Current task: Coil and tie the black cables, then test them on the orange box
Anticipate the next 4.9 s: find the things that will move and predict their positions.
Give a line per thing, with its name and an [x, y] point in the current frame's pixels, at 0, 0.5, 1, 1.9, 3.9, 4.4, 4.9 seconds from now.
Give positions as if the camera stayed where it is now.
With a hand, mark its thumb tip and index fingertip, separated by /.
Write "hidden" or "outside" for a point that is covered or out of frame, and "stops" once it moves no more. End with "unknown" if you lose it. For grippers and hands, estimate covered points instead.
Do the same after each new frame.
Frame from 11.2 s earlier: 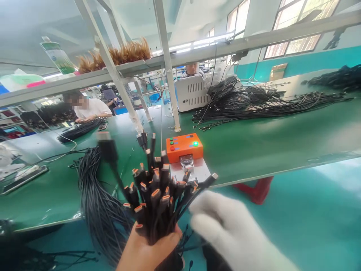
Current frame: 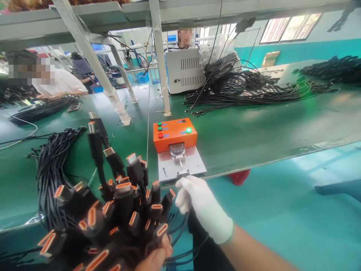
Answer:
bundle of black cables with orange-tipped plugs: hidden hidden hidden [143, 202] hidden hidden [137, 216]
right hand: [183, 178]/[178, 186] [182, 176]/[177, 184] [208, 191]/[219, 205] [172, 217]/[168, 210] [183, 178]/[179, 184] [182, 177]/[179, 182] [194, 210]/[194, 210]

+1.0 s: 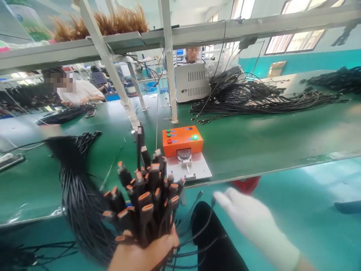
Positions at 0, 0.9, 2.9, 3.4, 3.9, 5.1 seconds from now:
bundle of black cables with orange-tipped plugs: hidden [156, 197] hidden hidden [150, 209] hidden
right hand: [214, 194]/[224, 209] [182, 210]/[178, 205] [190, 181]/[186, 186] [189, 180]/[186, 184] [200, 212]/[200, 212] [188, 178]/[185, 188]

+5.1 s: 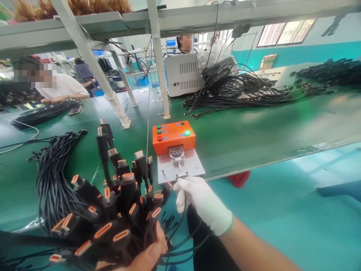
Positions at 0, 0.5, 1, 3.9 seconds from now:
bundle of black cables with orange-tipped plugs: hidden hidden [137, 216] [129, 221]
right hand: [179, 178]/[176, 189] [179, 176]/[176, 187] [210, 198]/[215, 178] [185, 182]/[181, 189]

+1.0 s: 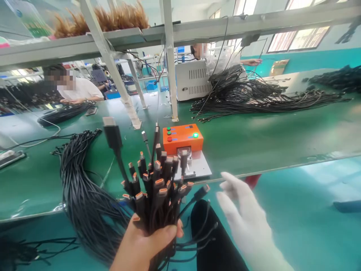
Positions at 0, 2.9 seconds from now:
bundle of black cables with orange-tipped plugs: [153, 202] [145, 206]
left hand: [180, 221]/[181, 213] [171, 219]/[167, 215]
right hand: [217, 194]/[221, 177] [196, 174]/[192, 181]

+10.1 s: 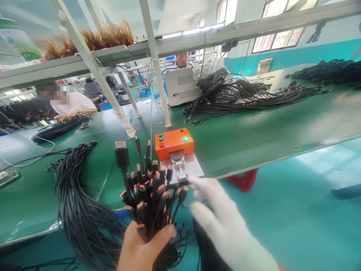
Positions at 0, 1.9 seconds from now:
right hand: [194, 201]/[192, 183] [201, 200]/[204, 204]

